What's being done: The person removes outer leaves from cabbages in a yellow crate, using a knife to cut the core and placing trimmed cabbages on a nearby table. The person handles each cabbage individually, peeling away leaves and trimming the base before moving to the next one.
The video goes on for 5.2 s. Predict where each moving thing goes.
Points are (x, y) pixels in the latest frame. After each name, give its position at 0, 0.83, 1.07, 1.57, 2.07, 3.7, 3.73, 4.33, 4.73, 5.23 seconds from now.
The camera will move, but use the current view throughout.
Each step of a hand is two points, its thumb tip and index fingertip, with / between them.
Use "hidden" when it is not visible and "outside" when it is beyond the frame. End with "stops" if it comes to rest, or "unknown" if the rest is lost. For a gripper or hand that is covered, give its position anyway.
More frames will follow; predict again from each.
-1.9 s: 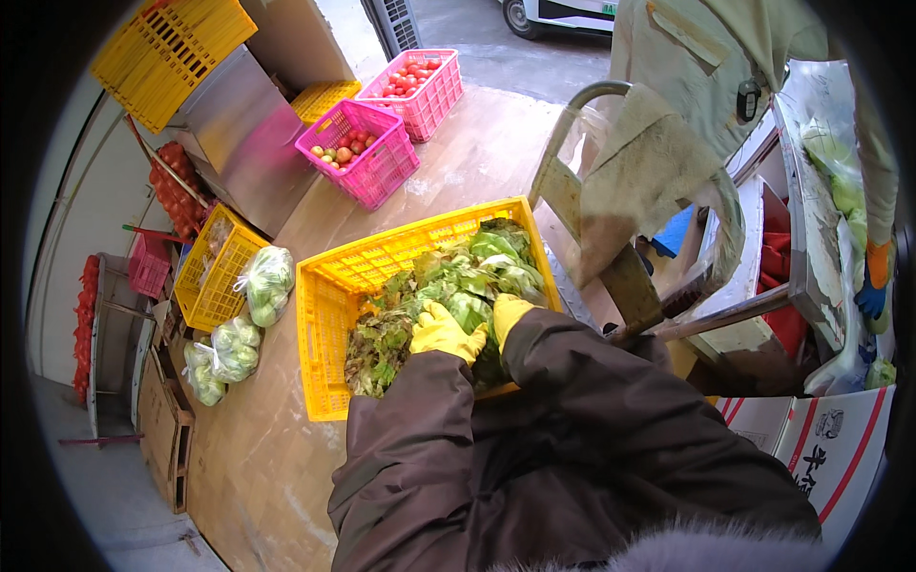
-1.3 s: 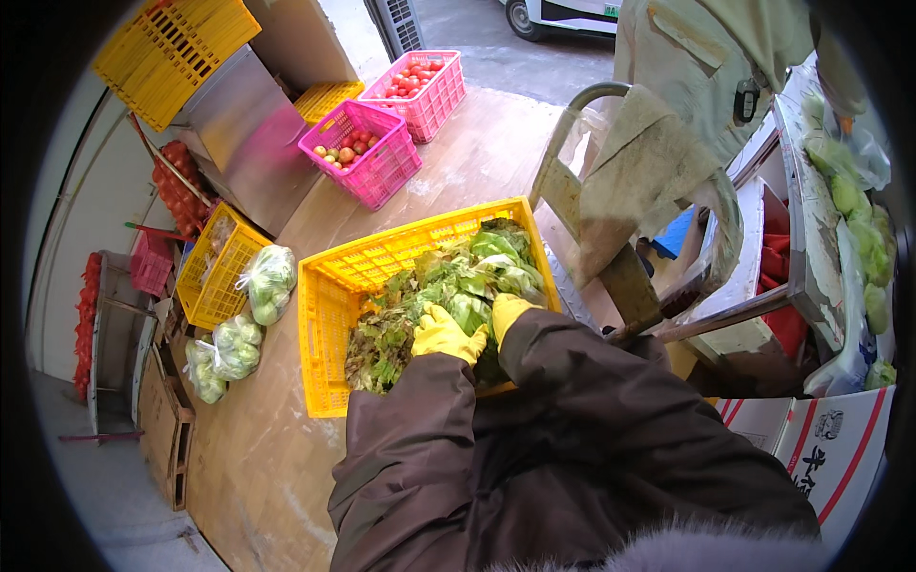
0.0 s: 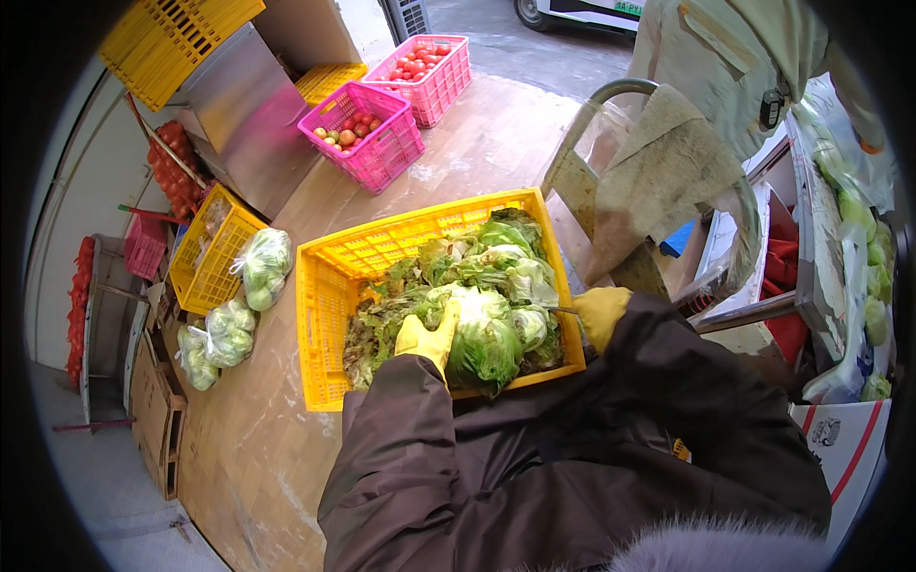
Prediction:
green cabbage head: (482, 337) (465, 335) (460, 333) (444, 339) (457, 335) (449, 338) (449, 338) (408, 284) (402, 275) (424, 256)
left hand: (458, 311)/(420, 323) (424, 333)/(412, 327) (399, 340)/(394, 339) (407, 311)/(407, 314) (449, 320)/(426, 315) (426, 329)/(405, 326) (430, 338)/(410, 321) (359, 291)/(374, 271) (366, 277)/(400, 243) (380, 294)/(398, 252)
right hand: (575, 324)/(574, 315) (481, 350)/(487, 327) (482, 349)/(489, 327) (489, 310)/(475, 306) (456, 307)/(457, 306) (491, 337)/(490, 327) (489, 340)/(489, 332) (488, 280)/(473, 258) (464, 296)/(487, 255) (451, 320)/(443, 319)

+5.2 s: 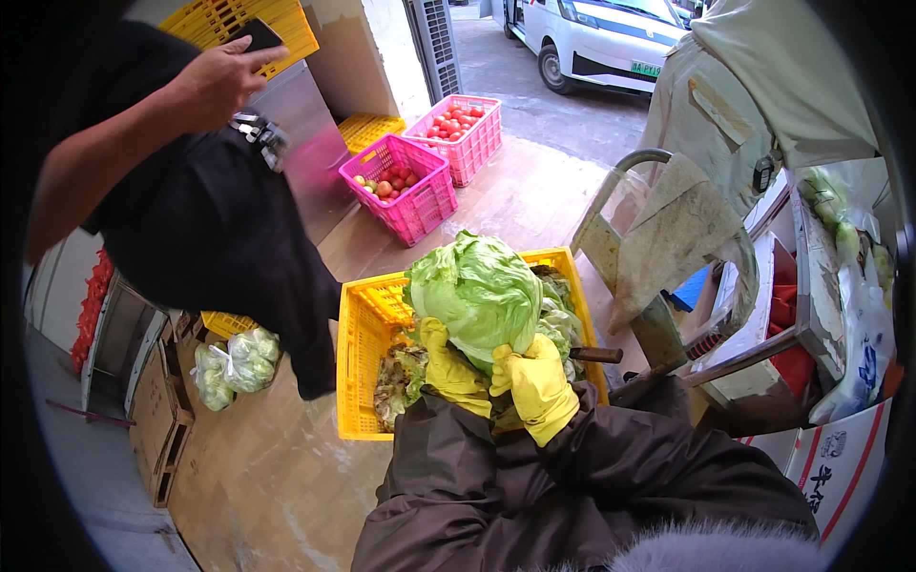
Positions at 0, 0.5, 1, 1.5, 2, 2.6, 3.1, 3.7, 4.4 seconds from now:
green cabbage head: (478, 297) (485, 294) (503, 355) (498, 353) (493, 356) (455, 339) (470, 347) (473, 353) (466, 353)
left hand: (437, 328)/(450, 294) (448, 329)/(435, 294) (488, 356)/(483, 353) (481, 360)/(478, 360) (465, 350)/(472, 345) (420, 338)/(446, 321) (423, 343)/(452, 320) (430, 336)/(456, 321) (442, 321)/(473, 307)
right hand: (500, 353)/(493, 352) (514, 344)/(504, 341) (509, 385)/(508, 360) (514, 375)/(514, 362) (551, 351)/(550, 346) (513, 327)/(535, 294) (539, 310)/(553, 312) (505, 300)/(502, 296) (541, 293)/(539, 300)

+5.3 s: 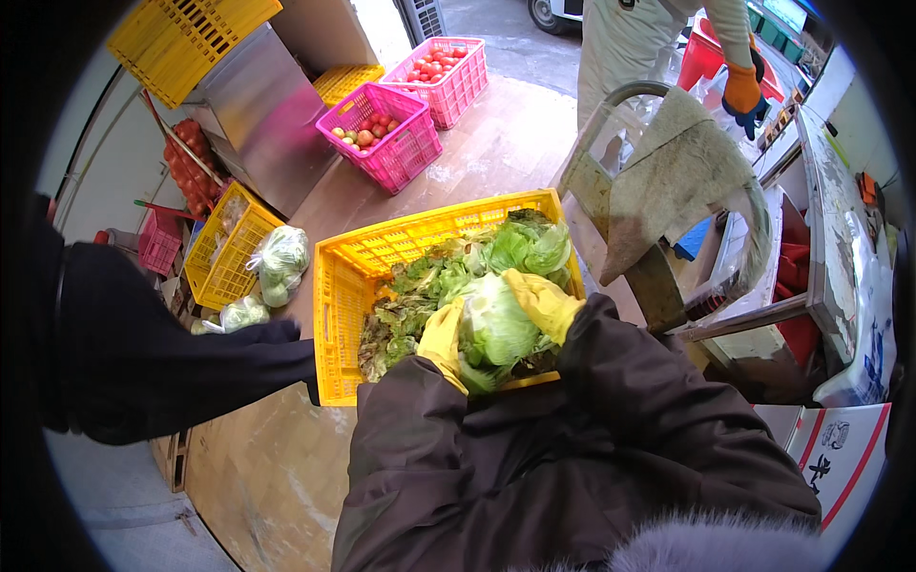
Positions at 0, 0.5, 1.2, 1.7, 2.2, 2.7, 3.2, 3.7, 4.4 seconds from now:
green cabbage head: (497, 323) (494, 318) (497, 325) (500, 323) (514, 327) (514, 332) (506, 328) (501, 335) (495, 337)
left hand: (461, 319)/(450, 297) (489, 328)/(480, 326) (483, 325)/(479, 321) (458, 340)/(457, 337) (506, 313)/(488, 301) (494, 299)/(493, 296) (481, 324)/(490, 315) (478, 314)/(485, 315) (483, 296)/(483, 298)
right hand: (504, 275)/(501, 278) (505, 297)/(501, 287) (494, 313)/(486, 297) (492, 310)/(502, 294) (515, 337)/(528, 310) (502, 358)/(537, 311) (491, 348)/(517, 300) (478, 368)/(508, 307) (482, 375)/(509, 309)

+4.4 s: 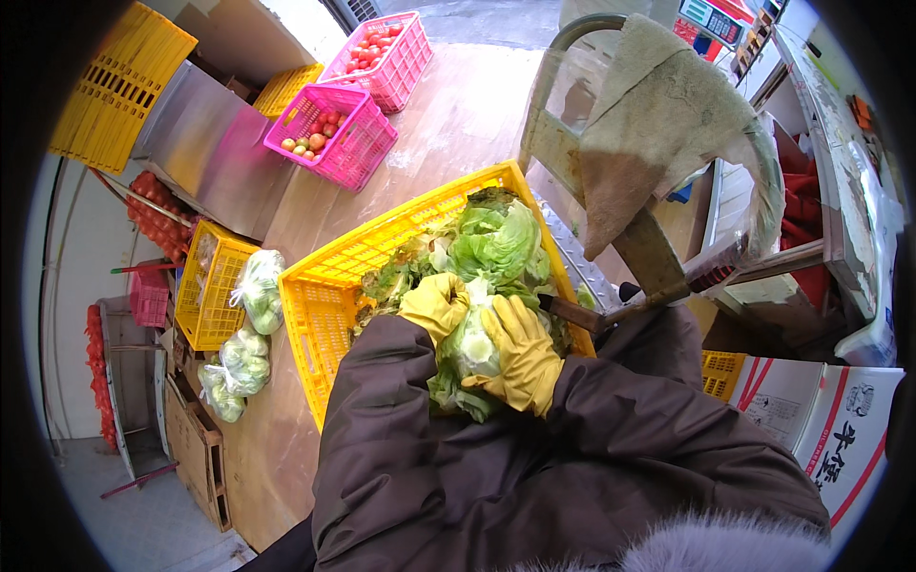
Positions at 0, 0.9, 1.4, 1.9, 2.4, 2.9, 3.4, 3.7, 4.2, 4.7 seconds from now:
green cabbage head: (478, 340) (483, 339) (476, 343) (471, 347) (491, 343) (499, 347) (502, 346) (501, 344) (492, 347) (492, 357)
left hand: (458, 296)/(458, 297) (427, 325)/(428, 324) (457, 349)/(448, 321) (435, 324)/(435, 318) (490, 343)/(445, 316) (504, 354)/(458, 319) (506, 364)/(467, 324) (501, 358)/(453, 325) (464, 339)/(452, 326) (467, 357)/(458, 347)
right hand: (470, 385)/(486, 309) (483, 374)/(506, 306) (472, 331)/(485, 289) (487, 343)/(483, 333) (482, 286)/(470, 295) (482, 302)/(507, 301) (491, 326)/(517, 310) (499, 297)/(506, 297) (475, 302)/(478, 309) (454, 319)/(470, 312)

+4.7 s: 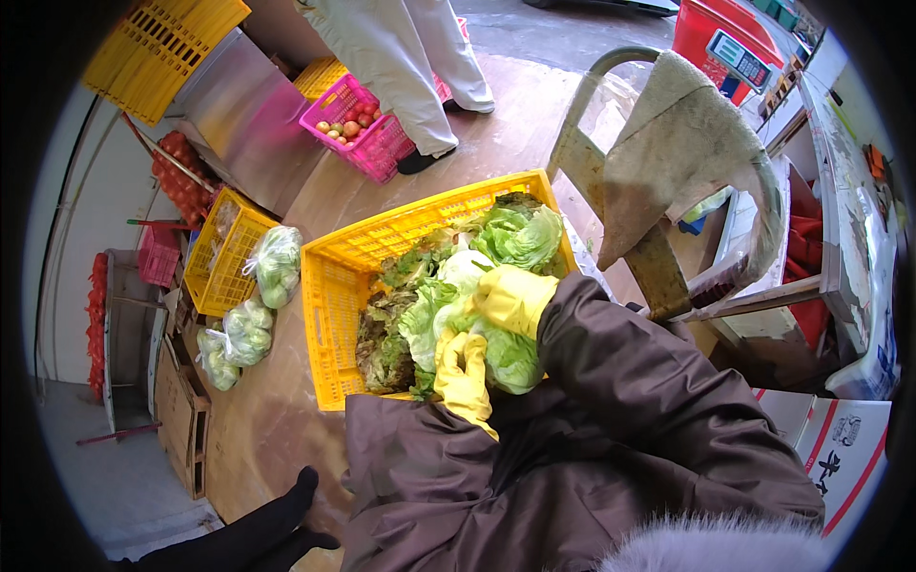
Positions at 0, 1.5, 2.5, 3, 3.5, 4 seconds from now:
green cabbage head: (501, 347) (448, 366) (453, 382) (470, 387) (474, 382) (452, 377)
left hand: (477, 344)/(470, 335) (449, 350)/(438, 318) (467, 349)/(451, 320) (501, 358)/(485, 328) (496, 367)/(484, 339) (489, 350)/(474, 323)
right hand: (471, 305)/(486, 303) (481, 320)/(481, 338) (479, 370)/(474, 354) (478, 377)/(482, 353) (509, 237)/(497, 244) (489, 355)/(488, 314)

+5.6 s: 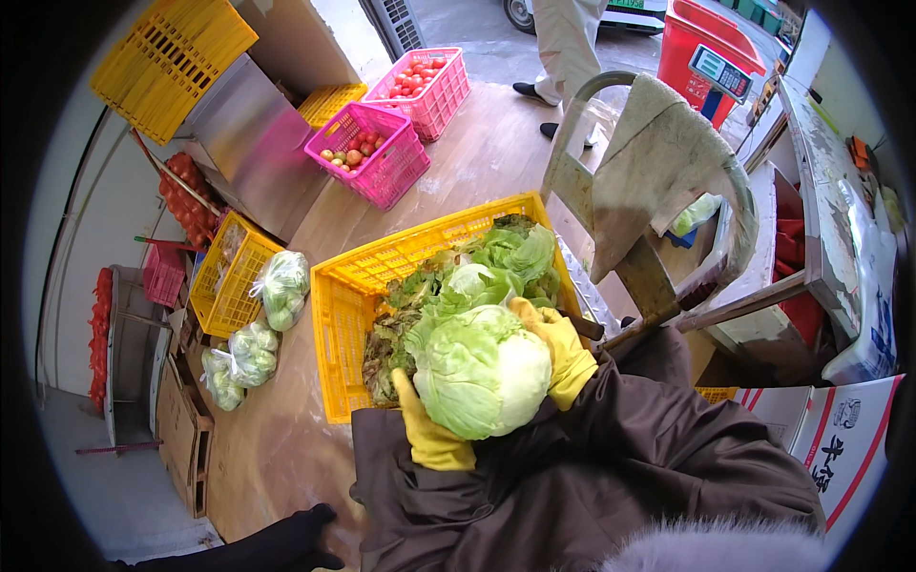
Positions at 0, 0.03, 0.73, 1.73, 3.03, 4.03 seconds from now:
green cabbage head: (482, 372) (484, 366) (446, 393) (455, 410) (491, 427) (467, 355)
left hand: (458, 367)/(456, 332) (445, 369)/(451, 333) (477, 370)/(463, 344) (454, 383)/(462, 364) (433, 374)/(509, 374) (396, 359)/(441, 317)
right hand: (518, 300)/(511, 322) (520, 296)/(513, 319) (505, 370)/(485, 315) (479, 313)/(488, 314) (494, 239)/(479, 238) (521, 345)/(489, 285)

